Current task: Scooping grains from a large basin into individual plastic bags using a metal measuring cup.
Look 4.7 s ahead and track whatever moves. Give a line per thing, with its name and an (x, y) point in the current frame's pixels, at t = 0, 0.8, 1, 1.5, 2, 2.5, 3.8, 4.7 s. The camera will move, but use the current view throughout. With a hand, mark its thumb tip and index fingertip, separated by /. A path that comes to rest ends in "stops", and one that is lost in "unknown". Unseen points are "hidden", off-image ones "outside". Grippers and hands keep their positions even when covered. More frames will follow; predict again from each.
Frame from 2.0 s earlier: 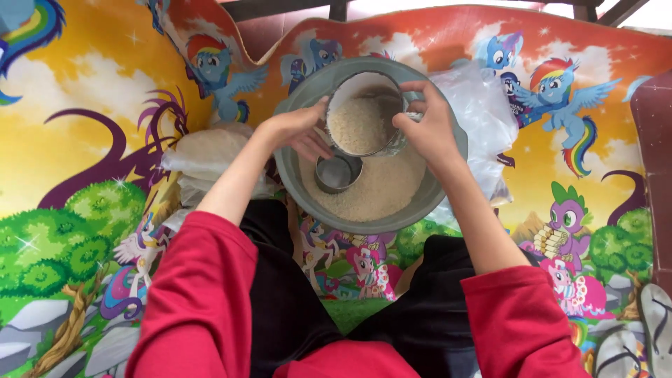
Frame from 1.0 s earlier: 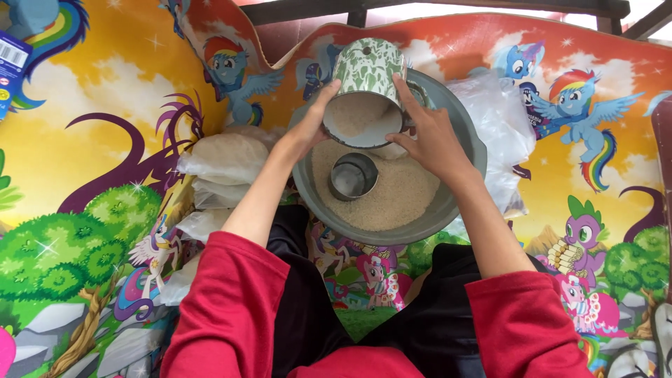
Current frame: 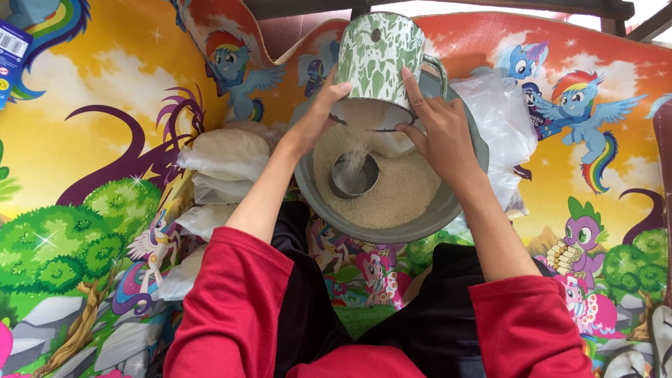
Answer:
left hand: (347, 87)/(347, 56) (344, 88)/(346, 51) (346, 88)/(347, 51) (345, 88)/(346, 49) (344, 89)/(341, 48) (344, 89)/(343, 44) (344, 91)/(337, 44) (351, 105)/(339, 41)

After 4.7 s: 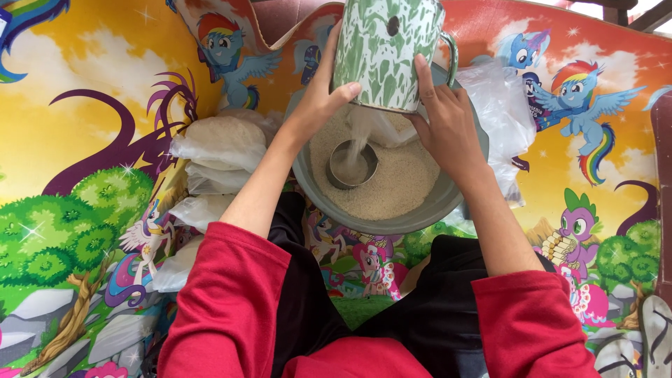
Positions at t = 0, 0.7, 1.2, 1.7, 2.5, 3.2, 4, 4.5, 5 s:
green and white marbled enamel mug: (386, 53) (402, 70) (413, 107) (427, 159) (407, 174) (414, 167) (386, 96) (378, 70) (379, 46)
left hand: (357, 91)/(345, 22) (367, 113)/(356, 19) (384, 110)/(374, 95) (365, 128)/(371, 120) (361, 138)/(359, 127) (364, 130)/(362, 131) (357, 53)/(359, 85) (350, 47)/(345, 60) (343, 54)/(348, 34)
right hand: (408, 115)/(420, 59) (424, 125)/(425, 102) (418, 167)/(437, 164) (431, 186)/(430, 192) (404, 202)/(418, 194) (450, 173)/(454, 182) (412, 133)/(417, 129) (400, 119)/(415, 118) (408, 109)/(419, 95)

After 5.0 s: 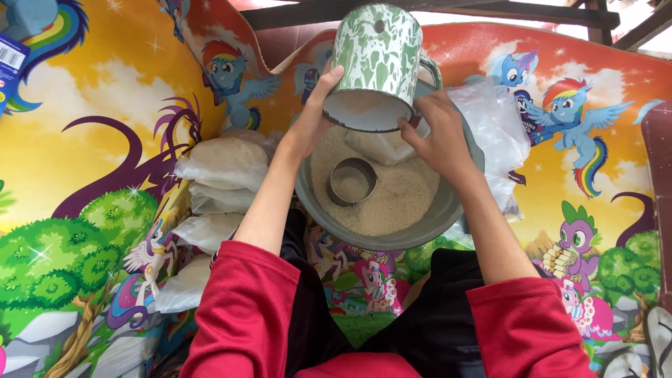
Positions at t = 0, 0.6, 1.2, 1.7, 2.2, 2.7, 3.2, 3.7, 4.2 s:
green and white marbled enamel mug: (373, 68) (372, 66) (371, 67) (372, 66) (372, 67) (373, 68) (371, 70) (372, 74) (380, 84)
left hand: (340, 75)/(344, 57) (336, 77)/(337, 43) (335, 78)/(335, 41) (336, 79)/(334, 39) (336, 81)/(332, 40) (336, 83)/(331, 39) (335, 86)/(330, 40) (337, 89)/(330, 40) (344, 105)/(338, 38)

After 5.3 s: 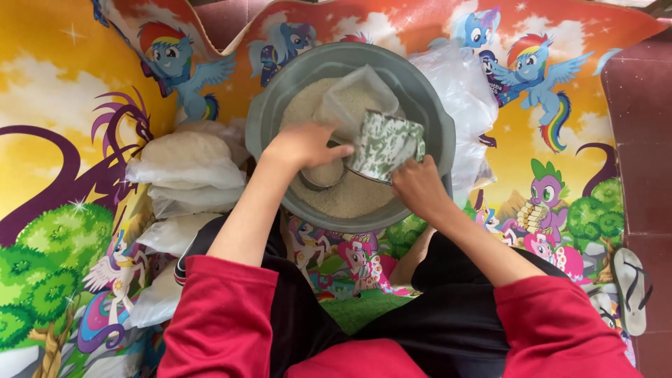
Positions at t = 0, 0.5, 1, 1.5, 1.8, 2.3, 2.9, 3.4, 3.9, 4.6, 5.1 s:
green and white marbled enamel mug: (386, 147) (401, 139) (387, 161) (376, 165) (389, 177) (385, 135) (348, 105) (336, 80) (331, 65) (337, 41) (334, 37)
left hand: (351, 150)/(331, 129) (324, 148)/(306, 129) (320, 146)/(304, 126) (318, 148)/(300, 129) (318, 144)/(302, 126) (311, 126)/(303, 125) (304, 65)/(317, 106) (284, 48)/(297, 70) (288, 48)/(296, 59) (290, 51)/(295, 27) (291, 54)/(296, 21)
right hand: (397, 185)/(402, 179) (406, 170)/(405, 176) (390, 185)/(393, 189) (382, 191)/(393, 176) (396, 181)/(411, 166) (419, 139)/(425, 152) (382, 125)/(386, 139) (370, 112)/(378, 116) (364, 116)/(375, 112) (371, 109)/(381, 101) (370, 107)/(381, 100)

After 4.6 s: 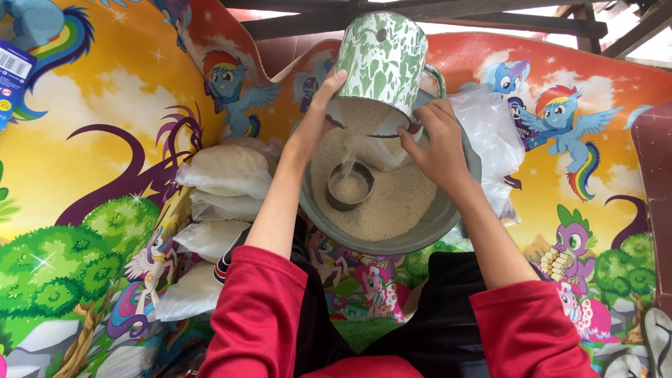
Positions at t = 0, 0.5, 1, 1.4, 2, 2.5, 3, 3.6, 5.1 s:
green and white marbled enamel mug: (379, 73) (377, 70) (378, 69) (381, 69) (382, 69) (382, 70) (383, 70) (383, 70) (392, 152)
left hand: (342, 77)/(343, 60) (343, 78)/(345, 55) (345, 80)/(348, 51) (347, 81)/(348, 48) (347, 81)/(349, 46) (348, 83)/(349, 43) (347, 84)/(347, 43) (347, 87)/(341, 42) (387, 138)/(375, 128)
right hand: (401, 132)/(411, 126) (401, 130)/(411, 125) (403, 129)/(413, 123) (403, 129)/(414, 125) (402, 127)/(415, 125) (403, 129)/(414, 123) (402, 129)/(414, 125) (403, 129)/(413, 121) (394, 182)/(416, 173)

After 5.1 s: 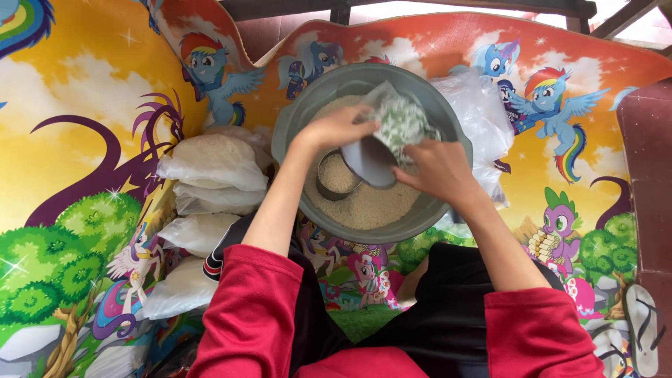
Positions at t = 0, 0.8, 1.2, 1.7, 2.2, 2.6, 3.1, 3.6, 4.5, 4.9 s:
green and white marbled enamel mug: (388, 136) (408, 178) (397, 184) (407, 181) (410, 116) (384, 96) (374, 75) (368, 68) stops
left hand: (383, 122)/(370, 112) (342, 152)/(328, 140) (344, 150)/(330, 139) (352, 148)/(339, 137) (367, 92)/(356, 111) (356, 71)/(353, 81) (352, 70)/(347, 59) (346, 73)/(339, 49) (348, 76)/(337, 42) (347, 76)/(337, 41)
right hand: (390, 168)/(413, 158) (401, 197)/(400, 205) (395, 211)/(406, 203) (430, 179)/(439, 188) (438, 142)/(437, 151) (414, 136)/(422, 128) (405, 128)/(413, 108) (397, 124)/(404, 110) stops

